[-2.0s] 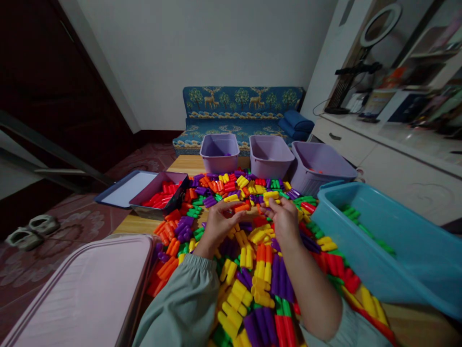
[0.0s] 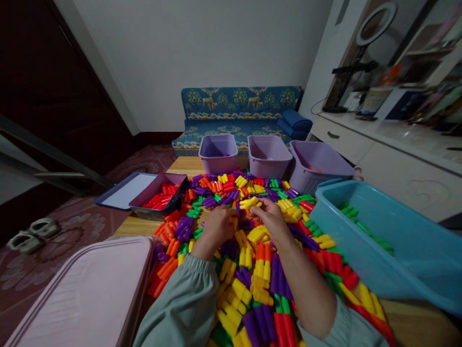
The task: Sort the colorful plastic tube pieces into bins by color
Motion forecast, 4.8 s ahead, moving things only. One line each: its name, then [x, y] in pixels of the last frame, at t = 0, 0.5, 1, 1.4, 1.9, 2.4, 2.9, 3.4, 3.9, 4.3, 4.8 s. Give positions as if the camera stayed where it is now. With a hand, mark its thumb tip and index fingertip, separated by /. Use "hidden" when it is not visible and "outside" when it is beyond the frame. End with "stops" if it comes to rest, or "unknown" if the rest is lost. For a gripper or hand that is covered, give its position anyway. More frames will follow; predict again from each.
yellow tube pieces: [249, 203] [252, 205] [241, 207] [241, 206] [241, 212] [261, 170] [278, 149] [271, 152] hidden hidden hidden
left hand: [230, 222]/[239, 217] [227, 207]/[228, 198] [236, 206]/[230, 203] [239, 208]/[235, 206] [237, 203]/[237, 203] [231, 197]/[234, 196] [259, 165]/[263, 153] [268, 162]/[268, 162] [253, 192]/[256, 183] [233, 209]/[235, 199] [236, 217]/[246, 201]
right hand: [250, 207]/[251, 203] [251, 208]/[252, 206] [243, 213]/[244, 210] [243, 212]/[246, 205] [241, 215]/[240, 210] [260, 172]/[263, 173] [275, 151]/[277, 150] [269, 156]/[272, 157] [272, 179]/[273, 178] [269, 212]/[263, 200] [266, 213]/[257, 199]

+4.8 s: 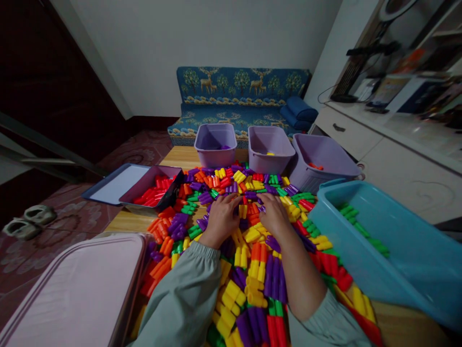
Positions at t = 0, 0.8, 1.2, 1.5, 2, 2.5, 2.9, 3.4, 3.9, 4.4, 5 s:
purple tube pieces: hidden [247, 199] [250, 201] [249, 202] [250, 205] [258, 201] [246, 209] [246, 211] [248, 206] [242, 202] [233, 195]
left hand: [233, 215]/[244, 198] [233, 214]/[243, 202] [233, 214]/[243, 203] [234, 215]/[245, 203] [232, 213]/[246, 203] [234, 204]/[237, 200] [231, 213]/[240, 201] [234, 212]/[239, 206] [236, 201]/[240, 199] [232, 190]/[247, 194] [245, 199]/[247, 198]
right hand: [264, 211]/[256, 195] [260, 217]/[250, 194] [259, 217]/[249, 198] [258, 215]/[250, 200] [247, 211]/[244, 200] [253, 203]/[253, 199] [251, 213]/[242, 203] [249, 213]/[241, 209] [256, 206]/[250, 203] [249, 201]/[246, 190] [244, 203]/[242, 183]

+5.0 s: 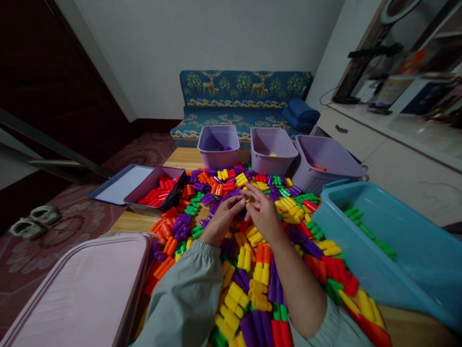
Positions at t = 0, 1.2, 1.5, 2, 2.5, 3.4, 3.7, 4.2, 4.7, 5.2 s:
orange tube pieces: hidden hidden [241, 223] [246, 215] [240, 205] [246, 218] [248, 217] [249, 216] [247, 214] [243, 207]
right hand: [246, 204]/[245, 184] [254, 199]/[253, 192] [254, 209]/[251, 206] [251, 222]/[245, 209] [246, 209]/[243, 200] [253, 219]/[248, 211] [249, 219]/[246, 212] [251, 218]/[249, 213] [244, 203]/[247, 203] [247, 199]/[248, 197]

